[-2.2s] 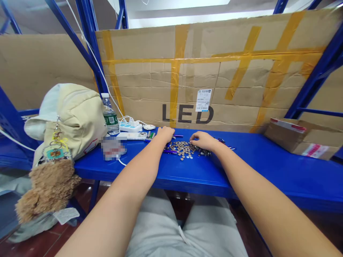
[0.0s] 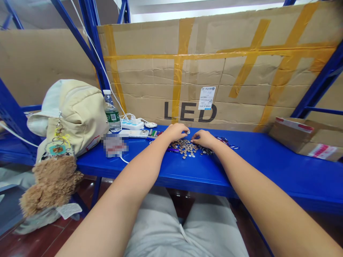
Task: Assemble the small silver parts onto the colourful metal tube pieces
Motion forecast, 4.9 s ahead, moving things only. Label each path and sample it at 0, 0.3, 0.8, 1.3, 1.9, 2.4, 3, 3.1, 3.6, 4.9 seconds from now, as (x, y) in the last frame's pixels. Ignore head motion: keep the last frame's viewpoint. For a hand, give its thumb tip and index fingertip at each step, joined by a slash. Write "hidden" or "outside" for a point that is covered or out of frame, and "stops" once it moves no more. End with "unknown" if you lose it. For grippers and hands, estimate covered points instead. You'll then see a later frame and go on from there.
right hand: (191, 141)/(192, 142) (191, 141)/(192, 144) (192, 133)/(192, 135) (194, 135)/(193, 134) (194, 145)/(192, 146) (193, 133)/(191, 133) (192, 141)/(189, 140) (191, 142)/(189, 141) (191, 140)/(190, 141) (194, 144)/(193, 145)

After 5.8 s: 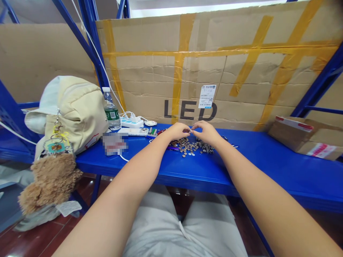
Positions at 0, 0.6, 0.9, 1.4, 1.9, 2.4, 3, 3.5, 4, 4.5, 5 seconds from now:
silver metal tube: (186, 131) (187, 131) (189, 129) (193, 127) (195, 123) (192, 126) (197, 125) (189, 127) (190, 129) stops
left hand: (189, 135)/(191, 134) (189, 135)/(190, 133) (191, 133)/(191, 133) (196, 128)/(197, 129) (193, 126)/(193, 126) (195, 127)/(197, 127) (198, 127)/(196, 127) (191, 127)/(191, 127) (193, 129)/(192, 128) (193, 130)/(193, 130) (194, 132)/(194, 131)
right hand: (192, 131)/(192, 130) (198, 138)/(197, 138) (196, 128)/(194, 129) (196, 123)/(196, 125) (196, 123)/(198, 126) (197, 124)/(200, 129) (197, 121)/(202, 129) (218, 139)/(217, 139) (220, 137)/(218, 136) (219, 140)/(219, 141) (222, 144)/(222, 144)

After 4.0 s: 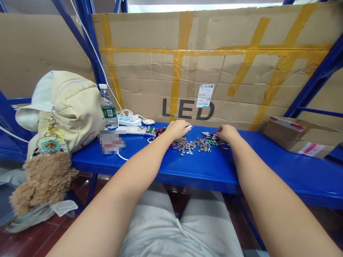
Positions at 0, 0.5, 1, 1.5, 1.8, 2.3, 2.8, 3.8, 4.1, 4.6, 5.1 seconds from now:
silver keychain clasp: hidden hidden hidden (208, 123) (199, 123) (193, 129) (197, 125) stops
left hand: (191, 128)/(190, 127) (191, 129)/(191, 128) (192, 130)/(191, 129) (196, 127)/(195, 130) (196, 122)/(191, 127) (194, 127)/(187, 130) (192, 132)/(190, 132) (189, 133)/(191, 130) (189, 133)/(191, 129) (195, 130)/(194, 129) (189, 134)/(187, 134)
right hand: (217, 136)/(215, 135) (216, 139)/(216, 140) (219, 142)/(219, 143) (208, 121)/(208, 123) (198, 123)/(201, 123) (191, 132)/(194, 138) (195, 127)/(195, 133) (194, 130)/(193, 135) (195, 128)/(194, 133) (194, 128)/(194, 134) (198, 125)/(199, 130)

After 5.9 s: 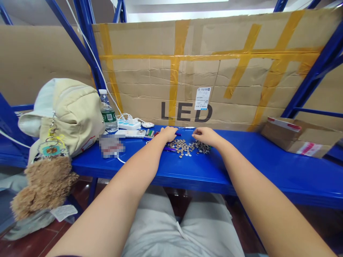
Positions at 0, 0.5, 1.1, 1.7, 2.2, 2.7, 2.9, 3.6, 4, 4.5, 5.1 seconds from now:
left hand: (175, 135)/(178, 132) (179, 130)/(179, 127) (181, 134)/(183, 131) stops
right hand: (193, 135)/(193, 137) (185, 141)/(185, 140) (189, 131)/(189, 131) (188, 130)/(188, 131) (190, 136)/(191, 138) (191, 144)/(187, 145) (189, 140)/(187, 141) (189, 131)/(188, 130) (189, 135)/(189, 134) (190, 145)/(187, 145) (191, 144)/(189, 146)

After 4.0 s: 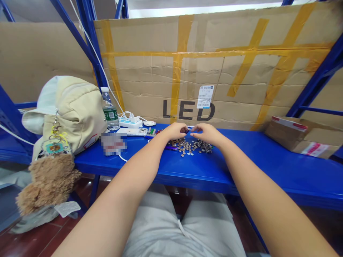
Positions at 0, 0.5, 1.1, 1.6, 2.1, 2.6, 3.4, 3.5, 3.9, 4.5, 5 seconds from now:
right hand: (192, 134)/(192, 133) (193, 144)/(189, 144) (194, 143)/(192, 145) (194, 143)/(191, 144) (193, 141)/(190, 143) (191, 141)/(189, 141) (191, 130)/(191, 129) (191, 130)/(190, 129) (193, 131)/(190, 128) (194, 131)/(191, 126) (188, 139)/(185, 139)

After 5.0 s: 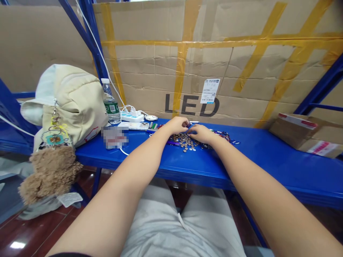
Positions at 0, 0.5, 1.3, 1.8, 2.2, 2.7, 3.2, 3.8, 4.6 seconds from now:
purple metal tube: (185, 124) (185, 125) (187, 125) (186, 125) (186, 126) (193, 124) (199, 121) (194, 125) (196, 122)
left hand: (186, 129)/(189, 126) (185, 130)/(188, 126) (187, 130)/(190, 128) (186, 130)/(189, 127) (186, 130)/(189, 127) (192, 128)/(195, 126) (198, 123)/(197, 123) (194, 126)/(196, 125) (197, 124)/(199, 122)
right hand: (190, 134)/(186, 134) (191, 136)/(189, 137) (194, 125)/(193, 124) (197, 132)/(196, 131) (201, 134)/(202, 134) (200, 121)/(199, 123) (202, 120)/(205, 123) (197, 123)/(201, 129) (203, 116)/(203, 128)

